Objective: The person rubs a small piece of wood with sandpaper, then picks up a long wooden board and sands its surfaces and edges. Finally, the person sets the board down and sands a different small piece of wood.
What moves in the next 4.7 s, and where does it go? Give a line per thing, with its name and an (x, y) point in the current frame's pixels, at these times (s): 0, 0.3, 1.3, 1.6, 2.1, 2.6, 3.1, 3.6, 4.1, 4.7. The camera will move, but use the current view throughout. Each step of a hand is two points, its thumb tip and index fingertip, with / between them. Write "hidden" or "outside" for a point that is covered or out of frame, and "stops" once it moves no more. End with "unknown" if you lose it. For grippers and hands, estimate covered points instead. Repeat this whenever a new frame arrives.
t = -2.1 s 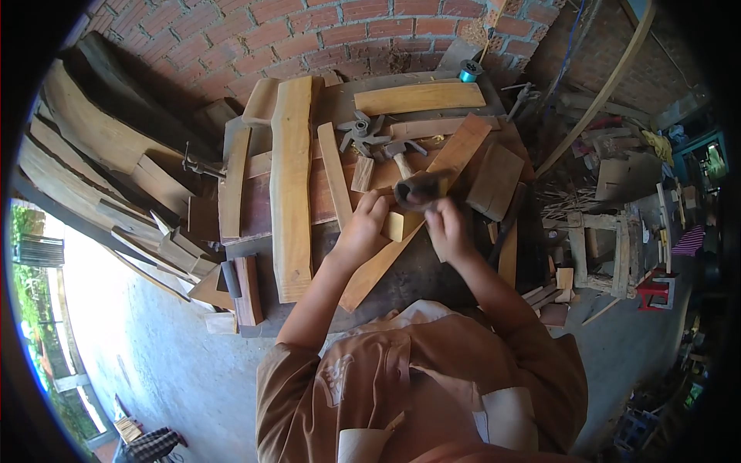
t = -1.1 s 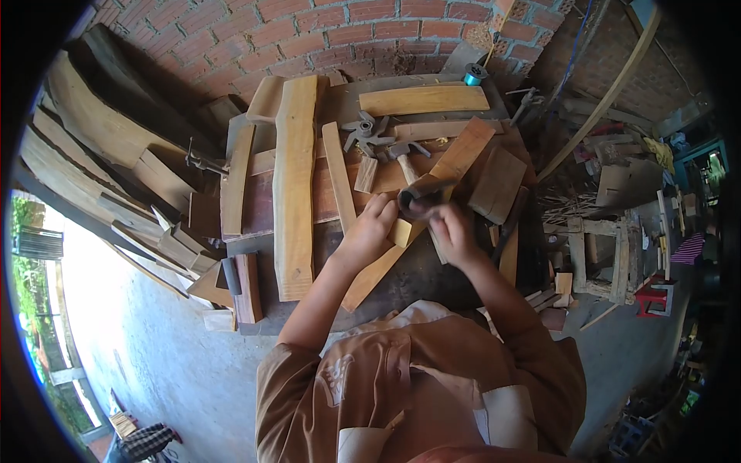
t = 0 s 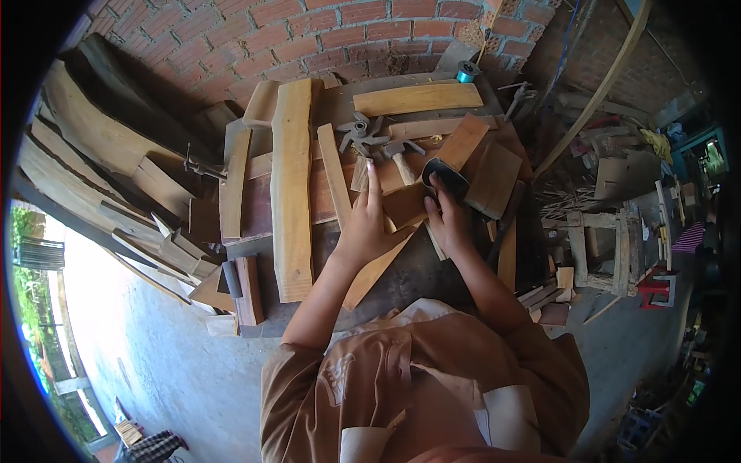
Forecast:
small wooden block: (406, 205) (409, 206) (400, 196) (399, 202) (414, 198) (416, 194) (416, 199) (416, 207) (421, 205) (426, 205)
dark folded sandpaper: (445, 178) (444, 176) (432, 170) (422, 182) (446, 174) (393, 203) (450, 170) (432, 166) (437, 161) (457, 169)
left hand: (412, 228)/(371, 164) (407, 230)/(363, 166) (399, 221)/(370, 185) (398, 227)/(372, 189) (408, 228)/(386, 190) (400, 229)/(382, 188) (399, 225)/(385, 180) (398, 236)/(396, 191) (398, 237)/(403, 198) (425, 240)/(401, 178)
right hand: (428, 199)/(432, 180) (433, 191)/(439, 175) (436, 188)/(436, 190) (431, 203)/(431, 199) (447, 194)/(445, 196) (407, 223)/(405, 213) (449, 186)/(447, 179) (441, 191)/(442, 186) (442, 181)/(446, 186) (455, 193)/(457, 191)

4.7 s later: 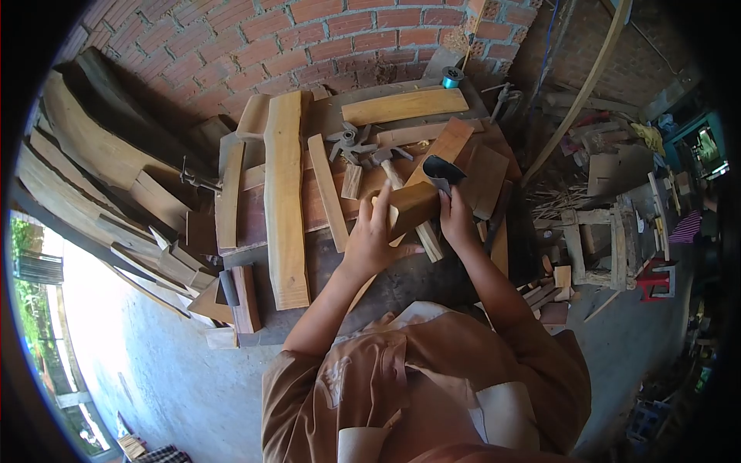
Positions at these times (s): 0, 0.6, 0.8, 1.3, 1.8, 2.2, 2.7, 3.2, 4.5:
small wooden block: (412, 207) (398, 199) (405, 196) (403, 219) (409, 202) (404, 210) (408, 202) (410, 204) (388, 206)
dark folded sandpaper: (442, 171) (426, 163) (381, 209) (434, 194) (396, 204) (413, 190) (438, 169) (429, 175) (429, 178)
left hand: (412, 240)/(385, 181) (401, 221)/(377, 201) (401, 231)/(383, 203) (389, 249)/(381, 211) (398, 241)/(391, 203) (394, 237)/(383, 203) (396, 237)/(384, 197) (401, 238)/(392, 196) (379, 213)/(349, 189)
right hand: (442, 194)/(444, 192) (430, 181)/(434, 184) (399, 223)/(403, 219) (439, 207)/(440, 207) (413, 225)/(405, 213) (423, 211)/(426, 209) (436, 190)/(438, 189) (433, 194)/(433, 193) (425, 198)/(424, 185)

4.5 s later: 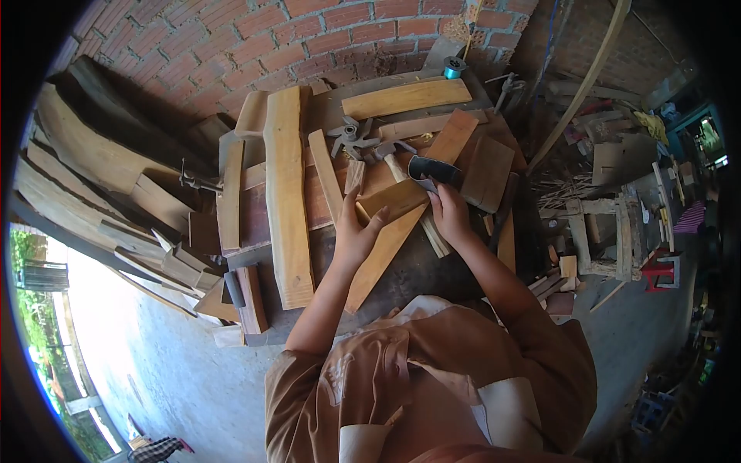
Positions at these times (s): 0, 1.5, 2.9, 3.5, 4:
small wooden block: (393, 203) (400, 208) (297, 217) (234, 203) (248, 216)
dark folded sandpaper: (434, 172) (419, 177) (433, 176) stops
left hand: (384, 211)/(353, 186) (406, 229)/(355, 183) (284, 246)/(273, 236) (239, 218)/(207, 221) (258, 240)/(232, 231)
right hand: (430, 193)/(429, 180) (423, 202)/(430, 205) (427, 193)/(427, 180) stops

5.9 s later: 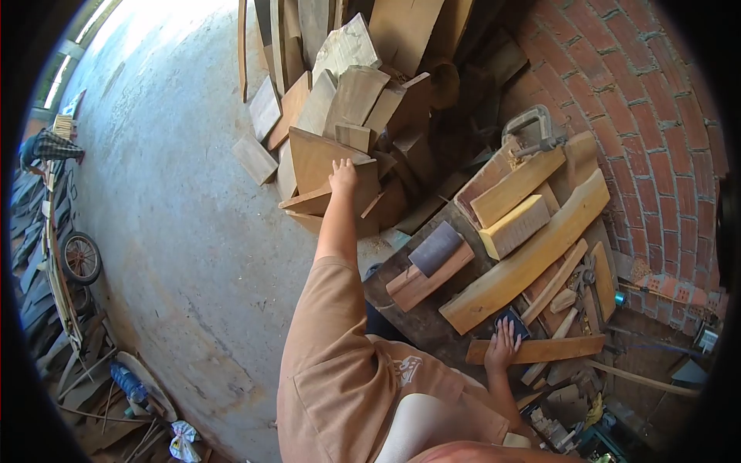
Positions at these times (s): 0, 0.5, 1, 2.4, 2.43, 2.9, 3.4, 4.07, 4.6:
dark folded sandpaper: (512, 324) (510, 324) (514, 325) (596, 368) (596, 369) (598, 351) (566, 336) (570, 332) (571, 323)
long wide brown board: (308, 220) (310, 220) (327, 231) (506, 283) (506, 285) (496, 267) (475, 247) (479, 256) (491, 255)
left hand: (356, 179)/(348, 161) (348, 203)/(340, 201) (325, 237)/(314, 238) (476, 412)/(478, 376) (480, 412)/(482, 375) (495, 396)/(495, 353) (459, 284)/(457, 251) (490, 309)/(489, 274) (536, 300)/(534, 278)
right hand: (494, 336)/(499, 322) (495, 335)/(501, 321) (495, 334)/(501, 321) (590, 374)/(587, 368) (590, 373)/(588, 368) (590, 352)/(596, 347) (558, 349)/(560, 337) (558, 348)/(560, 341) (559, 337)/(561, 327)

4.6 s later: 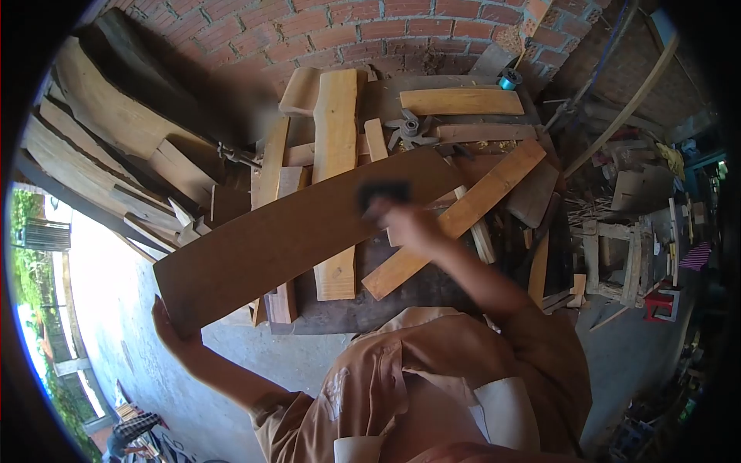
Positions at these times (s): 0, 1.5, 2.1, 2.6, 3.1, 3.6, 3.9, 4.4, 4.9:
dark folded sandpaper: (383, 197) (381, 166) (265, 287) (255, 300) (257, 298) (268, 309) (397, 192) (392, 197) (377, 191)
long wide brown board: (310, 231) (309, 248) (305, 266) (284, 286) (286, 289) (299, 284) (308, 281) (307, 283) (298, 287)
left hand: (154, 297)/(166, 285) (181, 315)/(189, 304) (194, 331)/(199, 313) (194, 335)/(203, 319) (193, 335)/(202, 318) (203, 340)/(210, 323) (211, 341)/(218, 326) (212, 341)/(217, 326) (209, 337)/(201, 320)
right hand: (389, 219)/(379, 211) (368, 190)/(366, 186) (284, 309)/(269, 297) (274, 322)/(261, 314) (278, 320)/(261, 311) (290, 327)/(270, 323) (388, 216)/(383, 209) (388, 223)/(383, 210) (377, 216)/(370, 203)

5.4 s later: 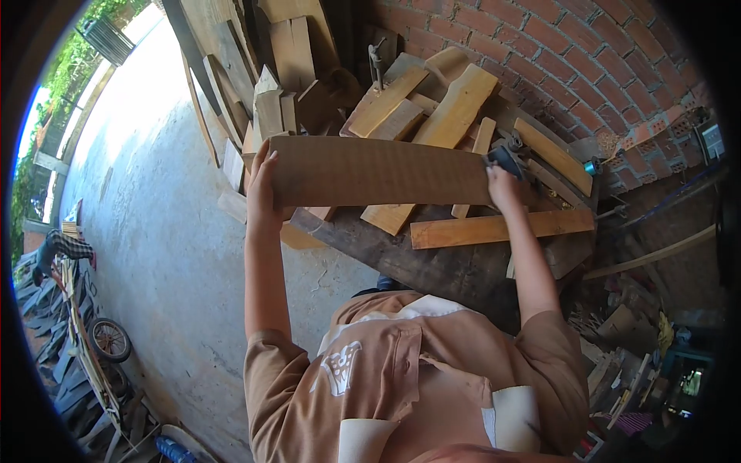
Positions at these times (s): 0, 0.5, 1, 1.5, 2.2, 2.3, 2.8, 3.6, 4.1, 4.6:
dark folded sandpaper: (505, 162) (486, 148) (395, 134) (335, 130) (366, 134) (387, 127) (438, 133) (418, 128) (414, 166) (468, 158)
long wide brown board: (399, 172) (402, 174) (394, 180) (389, 178) (394, 177) (393, 173) (400, 165) (425, 161) (435, 163) (435, 161)
left hand: (273, 155)/(271, 138) (274, 156)/(275, 146) (264, 168)/(279, 158) (259, 172)/(280, 155) (265, 160)/(286, 147) (269, 159)/(283, 145) (295, 150)/(288, 141) (298, 145)/(294, 130) (308, 145)/(304, 129) (311, 139)/(310, 125)
right hand: (488, 169)/(487, 170) (470, 155)/(469, 157) (386, 155)/(385, 146) (332, 158)/(327, 145) (362, 163)/(358, 146) (378, 154)/(374, 141) (426, 150)/(425, 140) (407, 153)/(406, 136) (416, 188)/(412, 170) (459, 179)/(460, 166)

